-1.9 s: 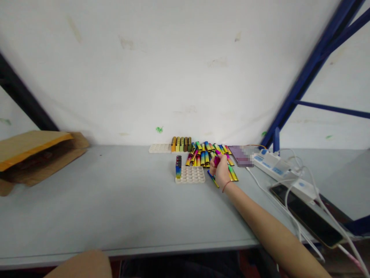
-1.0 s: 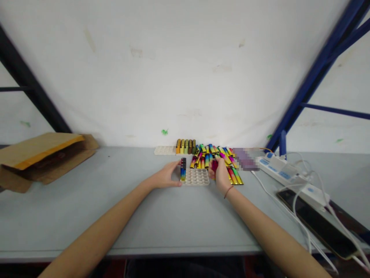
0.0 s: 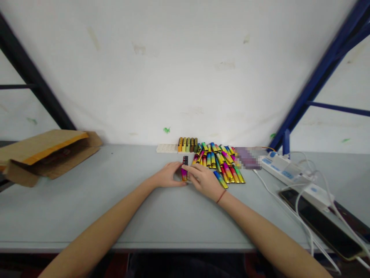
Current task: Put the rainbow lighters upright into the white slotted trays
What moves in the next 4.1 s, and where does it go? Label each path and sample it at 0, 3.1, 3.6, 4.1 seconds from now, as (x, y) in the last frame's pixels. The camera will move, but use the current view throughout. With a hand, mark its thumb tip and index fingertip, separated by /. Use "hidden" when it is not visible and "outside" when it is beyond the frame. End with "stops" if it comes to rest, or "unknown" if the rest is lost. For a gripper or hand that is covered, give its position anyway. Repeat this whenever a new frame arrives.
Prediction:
blue-gold rainbow lighter: (221, 180) (216, 163) (196, 167) (191, 164)
right hand: (189, 175)/(182, 167) (217, 156)/(214, 162) (198, 162)/(197, 161) (195, 165)/(190, 159)

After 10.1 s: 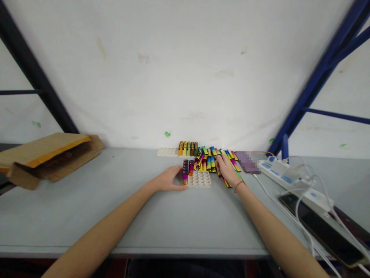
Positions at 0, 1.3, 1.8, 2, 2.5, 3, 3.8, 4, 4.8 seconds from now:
magenta-gold rainbow lighter: (219, 168) (220, 166) (217, 168) (216, 168) (205, 164) (194, 171) (191, 173) stops
right hand: (217, 156)/(216, 160) (220, 157)/(219, 169) (216, 158)/(216, 172) (216, 158)/(215, 172) (204, 164)/(202, 164) (196, 172)/(192, 167) (249, 157)/(243, 153) (244, 158)/(239, 159) (220, 171)/(223, 174)

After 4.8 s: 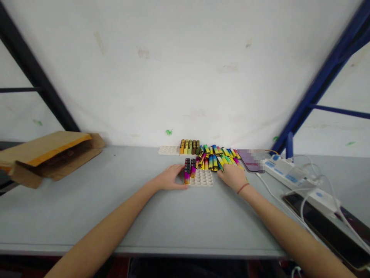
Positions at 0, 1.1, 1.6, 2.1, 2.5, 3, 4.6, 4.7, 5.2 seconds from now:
blue-gold rainbow lighter: hidden hidden (221, 164) (220, 165) (217, 164) (196, 171) (195, 175) stops
red-gold rainbow lighter: (229, 178) (229, 178) (229, 178) (229, 178) (229, 178) (229, 178) (224, 180) (219, 167) (215, 166)

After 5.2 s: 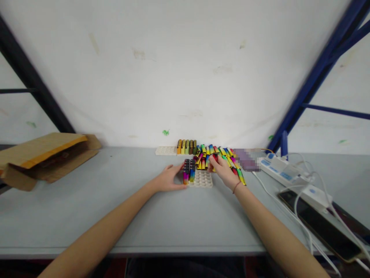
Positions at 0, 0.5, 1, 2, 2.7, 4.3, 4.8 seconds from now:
red-gold rainbow lighter: (211, 165) (215, 166) (217, 164) (213, 165) (192, 177) stops
red-gold rainbow lighter: (232, 177) (232, 177) (232, 177) (232, 177) (232, 177) (212, 165) (218, 165)
right hand: (208, 157)/(212, 165) (216, 157)/(215, 169) (219, 156)/(217, 168) (212, 155)/(212, 163) (193, 178)/(193, 174) (211, 163)/(212, 171) unknown

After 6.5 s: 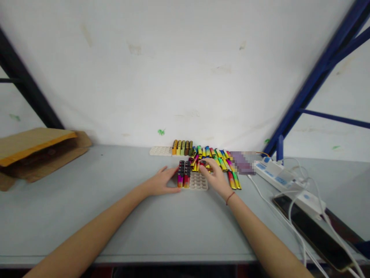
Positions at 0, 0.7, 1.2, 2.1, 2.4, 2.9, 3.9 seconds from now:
red-gold rainbow lighter: (202, 164) (194, 168) stops
red-gold rainbow lighter: (232, 181) (232, 181) (232, 181) (232, 181) (232, 181) (221, 176) (213, 173)
right hand: (201, 166)/(200, 163) (194, 169)/(191, 167) (247, 158)/(237, 155) (253, 159)/(244, 159) (230, 163)/(228, 166) (220, 176)/(224, 178) (215, 163)/(208, 173)

